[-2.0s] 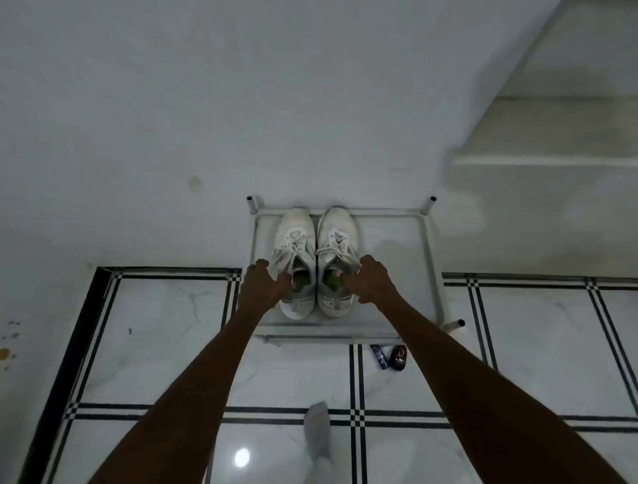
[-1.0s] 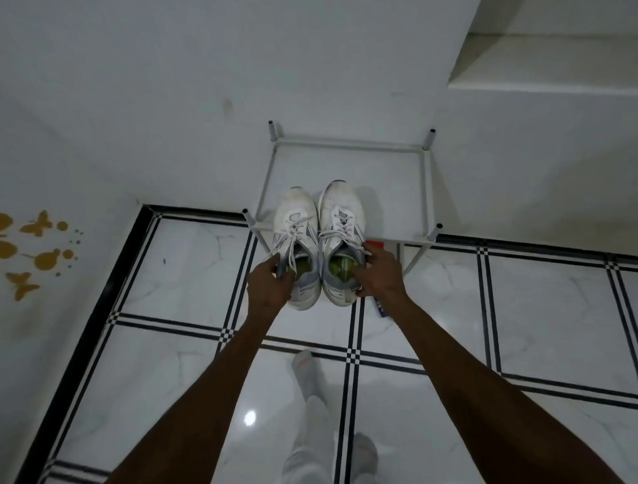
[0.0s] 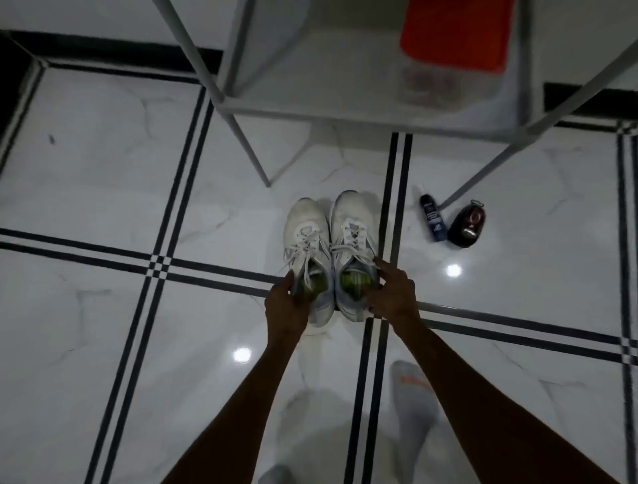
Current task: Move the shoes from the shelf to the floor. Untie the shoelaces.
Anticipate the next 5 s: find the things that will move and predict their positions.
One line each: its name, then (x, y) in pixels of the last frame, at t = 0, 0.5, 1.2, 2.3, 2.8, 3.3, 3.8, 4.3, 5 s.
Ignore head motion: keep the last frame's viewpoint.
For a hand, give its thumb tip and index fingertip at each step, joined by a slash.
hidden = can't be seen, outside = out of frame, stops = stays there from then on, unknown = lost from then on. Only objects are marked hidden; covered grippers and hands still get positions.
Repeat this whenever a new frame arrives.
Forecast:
white sneaker with green insole: (309, 261) (310, 264) (310, 267) (308, 268) (302, 272) (302, 275) (302, 274) (302, 275) (299, 280)
white sneaker with green insole: (355, 255) (363, 239) (359, 250) stops
white shoelace: (305, 247) (305, 247) (307, 247) (306, 245) (300, 252) (297, 256) (298, 253) (304, 257) (295, 257)
left hand: (309, 290)/(304, 286) (301, 278)/(295, 274) (298, 259)/(297, 264) (300, 267)/(298, 267) (298, 269)/(292, 265) (202, 266)/(220, 267) (294, 274)/(280, 263) (302, 270)/(300, 263) (289, 270)/(280, 257)
right hand: (363, 291)/(375, 259) (370, 258)/(380, 240) (321, 249)/(319, 251) (320, 268)/(325, 252) (307, 268)/(309, 261) (355, 204)/(349, 210) (315, 270)/(318, 251) (311, 270)/(314, 270) (305, 271)/(313, 272)

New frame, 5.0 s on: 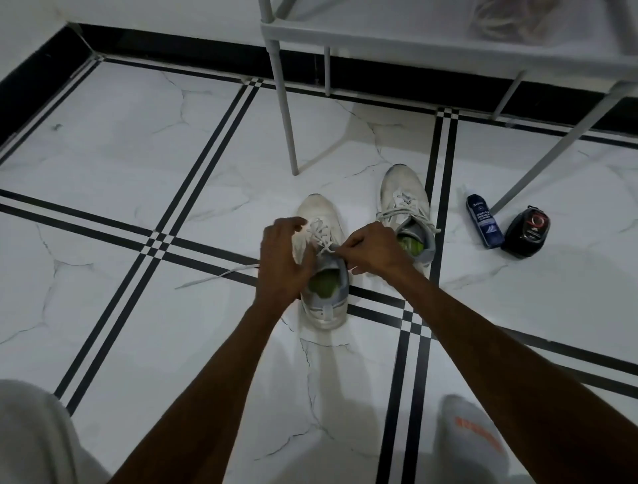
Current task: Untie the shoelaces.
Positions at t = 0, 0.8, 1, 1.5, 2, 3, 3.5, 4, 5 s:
left hand: (313, 244)/(305, 227) (298, 230)/(301, 233) (262, 228)/(249, 217) (275, 225)/(272, 230) (320, 237)/(317, 241) (312, 254)/(312, 252) (310, 254)/(309, 253) (307, 255)/(308, 249) (312, 251)/(305, 249)
right hand: (332, 249)/(341, 255) (339, 252)/(345, 256) (335, 254)/(344, 258) (336, 254)/(346, 257) (336, 253)/(348, 258) (330, 237)/(331, 240) (325, 243)/(328, 244) (320, 245)/(323, 243) (331, 234)/(350, 208)

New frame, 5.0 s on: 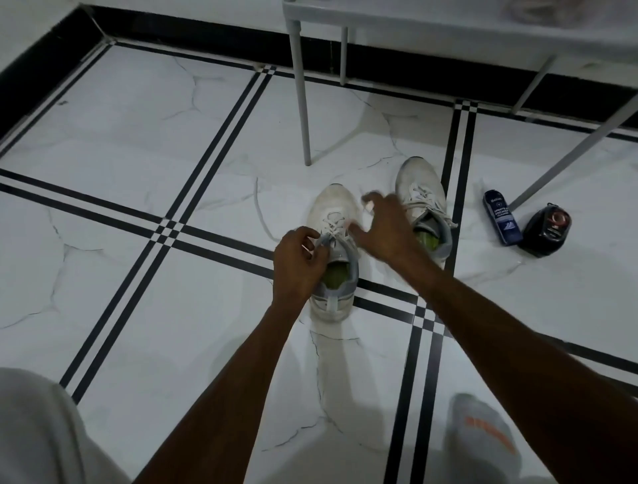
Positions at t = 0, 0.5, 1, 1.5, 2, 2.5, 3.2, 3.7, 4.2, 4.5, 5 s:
white shoelace: (337, 226) (332, 227) (336, 227) (335, 225) (333, 222) (326, 226) (327, 226) (333, 230) (328, 232) stops
left hand: (327, 242)/(319, 240) (303, 234)/(299, 240) (326, 233)/(326, 235) (334, 239)/(335, 241) (320, 224)/(313, 205) (294, 218)/(282, 210) (320, 238)/(301, 222) (321, 239)/(318, 241) (317, 240)/(313, 242) stops
right hand: (346, 225)/(366, 199) (359, 243)/(363, 251) (352, 246)/(352, 253) (343, 241)/(350, 254) (347, 238)/(352, 245) (346, 242)/(355, 251) (343, 239)/(352, 244) (356, 246)/(343, 231) (336, 236)/(338, 231) (338, 244)/(337, 241) (331, 239)/(335, 233)

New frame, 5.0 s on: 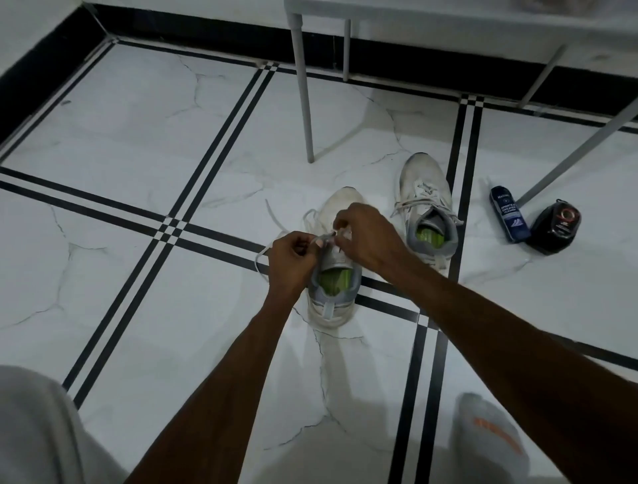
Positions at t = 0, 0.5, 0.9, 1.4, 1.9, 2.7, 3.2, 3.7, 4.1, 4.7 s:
white shoelace: (328, 233) (330, 231) (327, 239) (334, 228) (326, 227) (340, 237) (332, 232) stops
left hand: (320, 240)/(316, 244) (316, 241)/(312, 246) (320, 242)/(317, 246) (312, 241)/(307, 245) (296, 241)/(296, 235) (337, 243)/(339, 236) (332, 238)/(330, 227) (303, 226)/(275, 203) (305, 249)/(306, 246) (305, 249)/(305, 249)
right hand: (334, 237)/(338, 231) (346, 225)/(349, 229) (327, 250)/(335, 248) (345, 218)/(379, 197) (359, 246)/(362, 235) (340, 242)/(349, 253) (340, 242)/(349, 253) (350, 248)/(356, 256) (366, 246)/(359, 216) (357, 214)/(360, 208)

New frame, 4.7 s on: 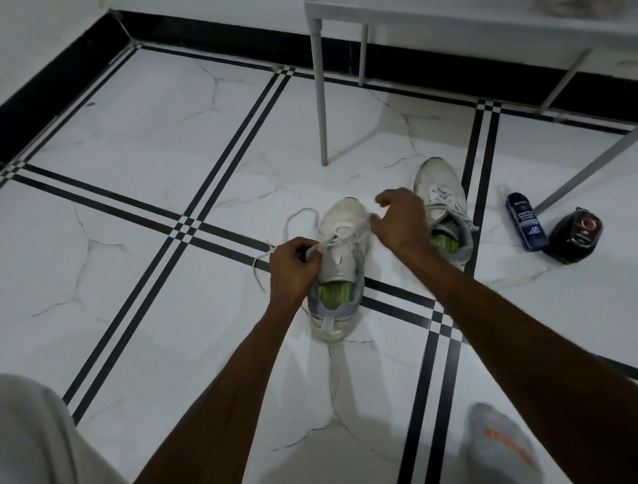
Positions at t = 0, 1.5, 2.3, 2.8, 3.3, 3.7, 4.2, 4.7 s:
white shoelace: (340, 234) (338, 235) (334, 237) (326, 234) (321, 234) (343, 235) (297, 230) (305, 232)
left hand: (318, 250)/(318, 250) (322, 251)/(316, 254) (316, 252)/(328, 232) (285, 221)/(285, 212) (276, 211)/(279, 213) (347, 245)/(350, 244) (342, 242)/(325, 229) (326, 246)/(327, 247)
right hand: (371, 217)/(374, 211) (363, 221)/(359, 215) (357, 249)/(358, 258) (360, 249)/(365, 264) (360, 250)/(367, 265) (354, 242)/(364, 261) (354, 247)/(362, 258) (338, 244)/(338, 244)

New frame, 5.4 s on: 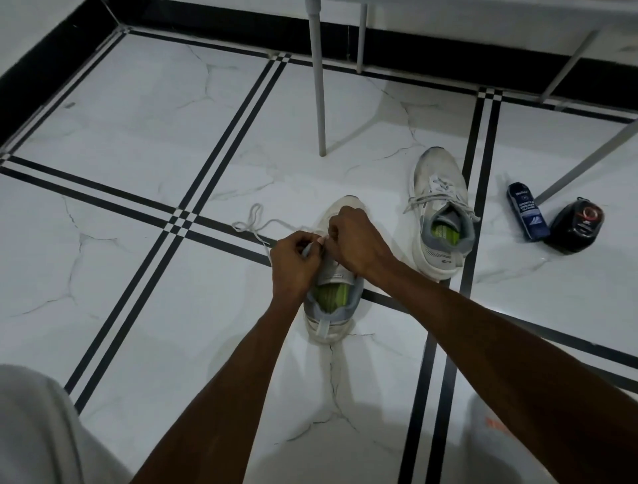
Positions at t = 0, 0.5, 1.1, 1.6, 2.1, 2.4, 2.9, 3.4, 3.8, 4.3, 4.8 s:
white shoelace: (299, 230) (300, 229) (308, 226) (299, 220) (297, 219) (288, 217) (283, 224) (281, 230) (303, 235) (287, 228) (322, 210)
left hand: (319, 240)/(319, 243) (320, 240)/(318, 243) (318, 239)/(316, 234) (345, 252)/(333, 251) (341, 243)/(344, 228) (322, 226)/(324, 230) (337, 234)/(335, 239) (336, 241)/(333, 239) (295, 209)/(266, 199) (320, 245)/(322, 249) (321, 243)/(324, 261)
right hand: (327, 239)/(334, 242) (330, 242)/(333, 236) (332, 235)/(350, 233) (348, 245)/(352, 252) (345, 238)/(352, 246) (348, 243)/(353, 250) (347, 239)/(355, 252) (342, 241)/(354, 251) (353, 246)/(357, 244) (350, 217)/(341, 218) (333, 238)/(328, 233)

